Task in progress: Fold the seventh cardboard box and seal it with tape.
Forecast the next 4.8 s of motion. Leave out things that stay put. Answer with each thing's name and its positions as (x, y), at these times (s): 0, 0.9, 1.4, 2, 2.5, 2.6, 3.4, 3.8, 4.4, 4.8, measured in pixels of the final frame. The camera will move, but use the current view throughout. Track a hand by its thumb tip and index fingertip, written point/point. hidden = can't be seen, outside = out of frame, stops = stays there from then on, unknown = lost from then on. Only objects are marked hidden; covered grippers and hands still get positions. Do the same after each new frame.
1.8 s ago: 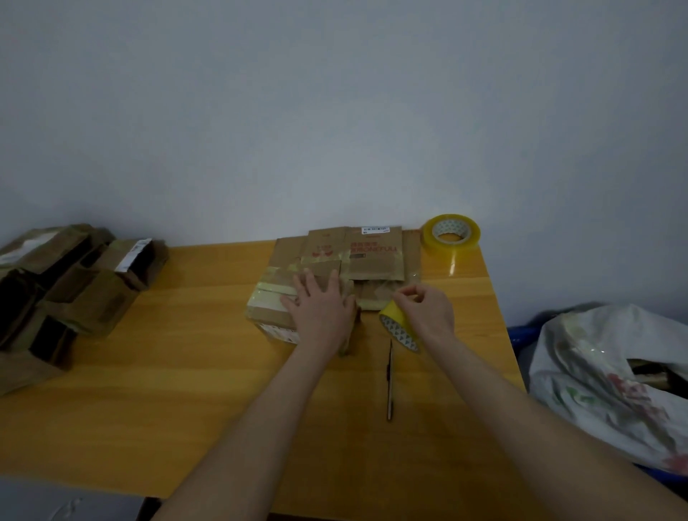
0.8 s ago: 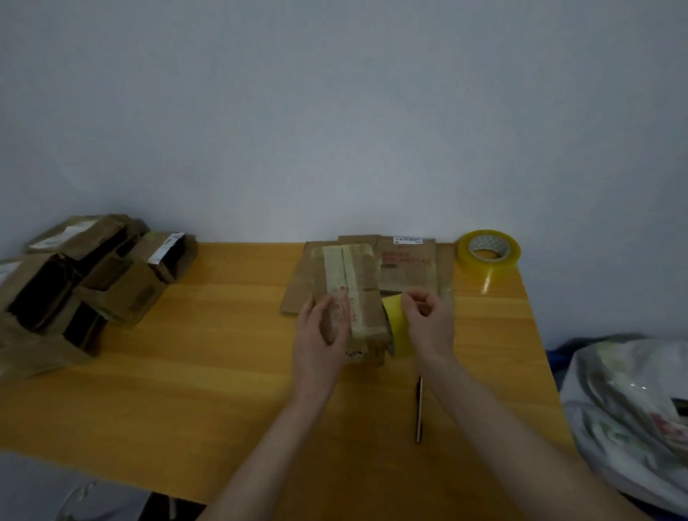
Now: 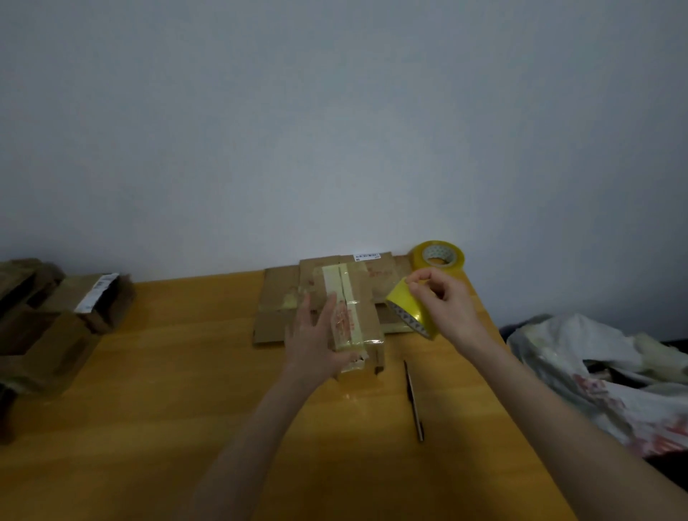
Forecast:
thin yellow tape roll: (413, 309) (405, 349) (424, 348) (411, 331) (400, 338) (396, 342) (406, 347) (441, 344) (436, 331) (439, 340)
left hand: (359, 350)/(335, 289) (329, 329)/(334, 338) (300, 344)/(305, 353) (295, 351)/(298, 351) (314, 328)/(317, 322) (311, 325)/(309, 315) (357, 349)/(367, 318) (343, 357)/(368, 319) (412, 370)/(414, 364) (408, 401)/(397, 400)
right hand: (410, 284)/(406, 285) (406, 347)/(420, 354) (411, 343)/(414, 335) (392, 324)/(393, 311) (382, 328)/(387, 319) (378, 332)/(385, 324) (400, 354)/(401, 345) (417, 336)/(420, 315) (418, 315)/(418, 315) (420, 320)/(423, 322)

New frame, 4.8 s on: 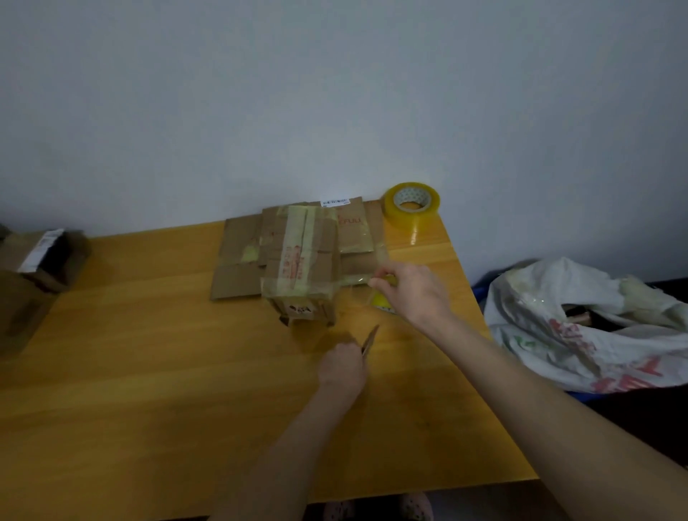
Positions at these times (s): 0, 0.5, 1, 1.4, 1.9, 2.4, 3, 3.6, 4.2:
small taped cardboard box: (302, 263) (302, 263) (302, 263) (302, 263) (302, 263) (304, 268) (289, 269) stops
thin yellow tape roll: (389, 294) (388, 304) (384, 303) (382, 302) (387, 314) (390, 311) (400, 320) (396, 304) (400, 334)
slim metal utility knife: (365, 347) (331, 327) (331, 312) (329, 333) (326, 355) (305, 344) stops
left hand: (362, 354)/(352, 354) (321, 344)/(331, 311) (312, 326)/(324, 304) (318, 321)/(331, 300) (314, 363)/(319, 345) (331, 294)/(334, 271) (372, 287)/(370, 273) (369, 281)/(367, 284) (239, 325)/(245, 302)
right hand: (369, 273)/(374, 276) (368, 283)/(372, 285) (365, 282)/(365, 285) (361, 279)/(362, 281) (364, 281)/(368, 284) (372, 287)/(373, 291) (384, 276)/(386, 287) (375, 290)/(398, 243) (376, 327)/(382, 294)

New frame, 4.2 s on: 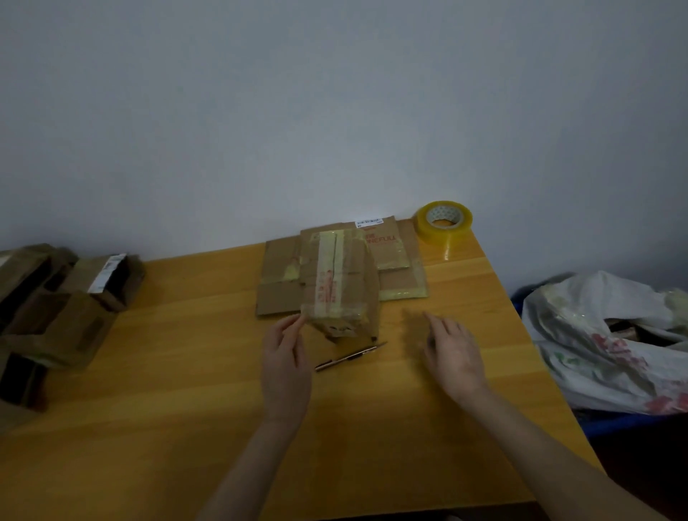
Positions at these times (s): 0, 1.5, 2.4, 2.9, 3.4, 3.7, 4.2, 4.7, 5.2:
small taped cardboard box: (340, 284) (351, 279) (345, 277) (369, 276) (346, 265) (349, 265) (349, 279) (344, 279) (348, 284)
thin yellow tape roll: (445, 346) (452, 359) (452, 359) (452, 359) (452, 359) (452, 359) (452, 359) (449, 353) (413, 265)
left hand: (296, 336)/(300, 314) (326, 314)/(323, 288) (353, 293)/(306, 274) (341, 308)/(349, 232) (367, 283)/(340, 276) (342, 273)/(323, 254) (337, 283)/(314, 262) (359, 304)/(366, 266) (393, 259)/(389, 245)
right hand: (422, 338)/(425, 307) (377, 319)/(373, 283) (374, 312)/(371, 296) (376, 255)/(392, 215) (368, 267)/(385, 242) (360, 272)/(381, 254) (373, 273)/(371, 282) (445, 371)/(453, 380) (398, 258)/(430, 270)

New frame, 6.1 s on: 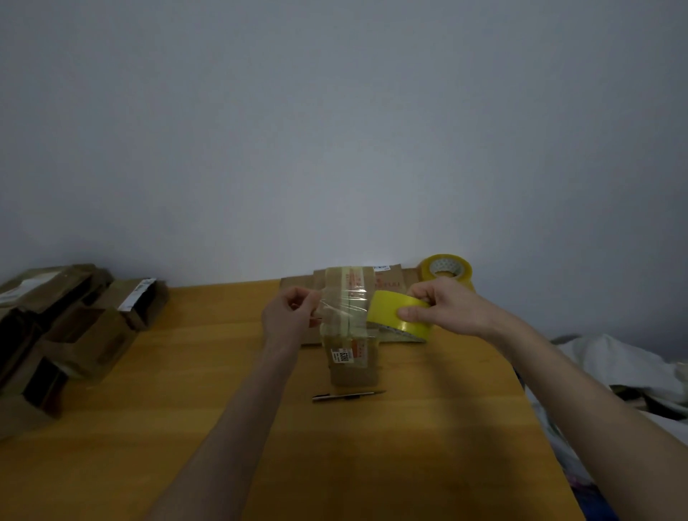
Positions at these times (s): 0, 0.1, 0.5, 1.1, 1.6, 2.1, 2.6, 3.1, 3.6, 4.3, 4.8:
thin yellow tape roll: (399, 315) (409, 316) (422, 323) (411, 339) (398, 331) (392, 333) (411, 345) (428, 331) (428, 338) (418, 349) (422, 350)
slim metal utility knife: (347, 395) (347, 395) (347, 395) (347, 395) (347, 395) (347, 395) (347, 395) (347, 395) (347, 395) (359, 397) (368, 369)
left hand: (317, 293)/(319, 302) (309, 295)/(312, 304) (300, 306)/(306, 313) (289, 337)/(295, 343) (306, 330)/(311, 333) (339, 340)/(343, 323) (352, 359)/(370, 330) (346, 358)/(367, 327) (342, 352)/(362, 326) (360, 396)/(355, 390) (368, 370)/(373, 367)
right hand: (395, 313)/(405, 316) (397, 311)/(410, 315) (404, 312)/(404, 300) (395, 328)/(394, 322) (387, 325)/(389, 319) (379, 326)/(382, 319) (406, 351)/(407, 349) (409, 334)/(413, 322) (405, 332)/(404, 327) (401, 329)/(400, 332) (401, 328)/(403, 329)

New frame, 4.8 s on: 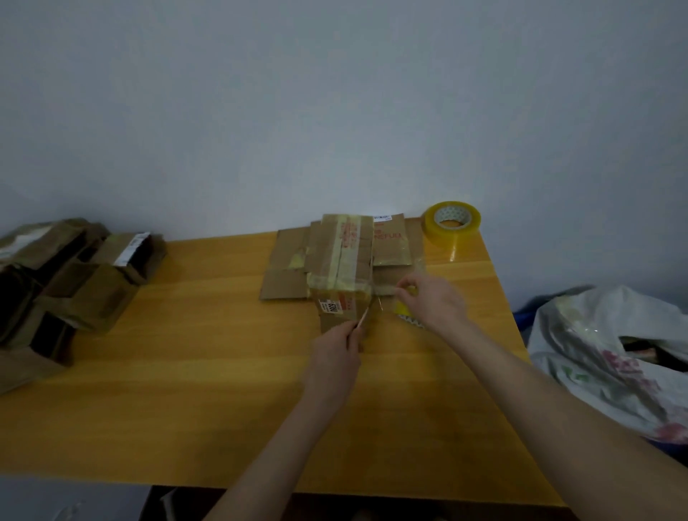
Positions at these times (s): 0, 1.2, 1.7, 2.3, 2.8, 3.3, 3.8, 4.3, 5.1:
thin yellow tape roll: (414, 307) (414, 314) (417, 308) (427, 308) (433, 304) (441, 335) (442, 344) stops
slim metal utility knife: (358, 325) (348, 361) (339, 351) stops
left hand: (357, 327)/(363, 323) (352, 353)/(356, 346) (362, 291)/(372, 275) (403, 277)/(405, 273) (415, 275)/(413, 277) (312, 278)/(316, 264) (326, 284)/(309, 261) (318, 293)/(314, 259) (328, 288)/(319, 261)
right hand: (394, 283)/(398, 284) (390, 284)/(395, 288) (398, 285)/(401, 288) (410, 276)/(411, 276) (412, 287)/(414, 264) (428, 333)/(417, 311) (351, 296)/(367, 265) (374, 296)/(370, 270) (366, 294)/(369, 272)

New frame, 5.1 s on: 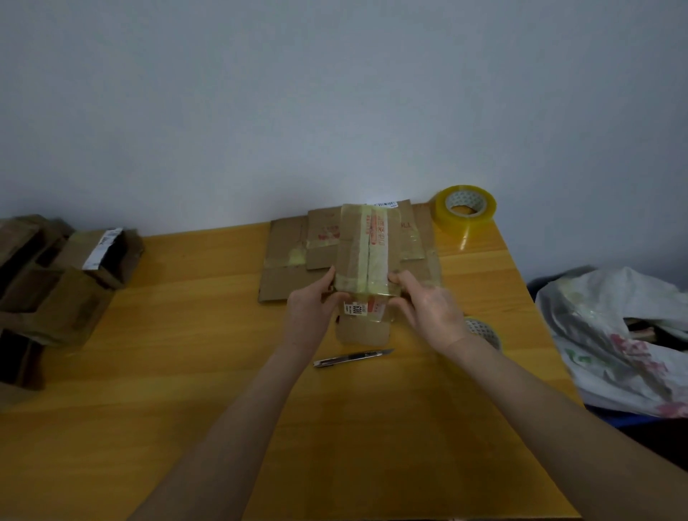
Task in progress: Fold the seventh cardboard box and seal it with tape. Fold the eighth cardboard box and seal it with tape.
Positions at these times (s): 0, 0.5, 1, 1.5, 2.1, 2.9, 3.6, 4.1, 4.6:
small taped cardboard box: (367, 266) (370, 267) (328, 238) (175, 231) (125, 230) (126, 238) stops
left hand: (345, 292)/(332, 261) (338, 266)/(329, 253) (293, 275)/(287, 250) (116, 269)/(126, 250) (83, 264)/(80, 245) (110, 252)/(115, 225) (307, 277)/(311, 244) (375, 259)/(375, 234) (377, 249)/(362, 237)
right hand: (388, 297)/(390, 273) (387, 277)/(412, 254) (349, 235)/(359, 241) (183, 228)/(196, 238) (123, 266)/(130, 250) (161, 265)/(172, 238) (347, 277)/(355, 243) (416, 251)/(417, 225) (399, 226)/(417, 220)

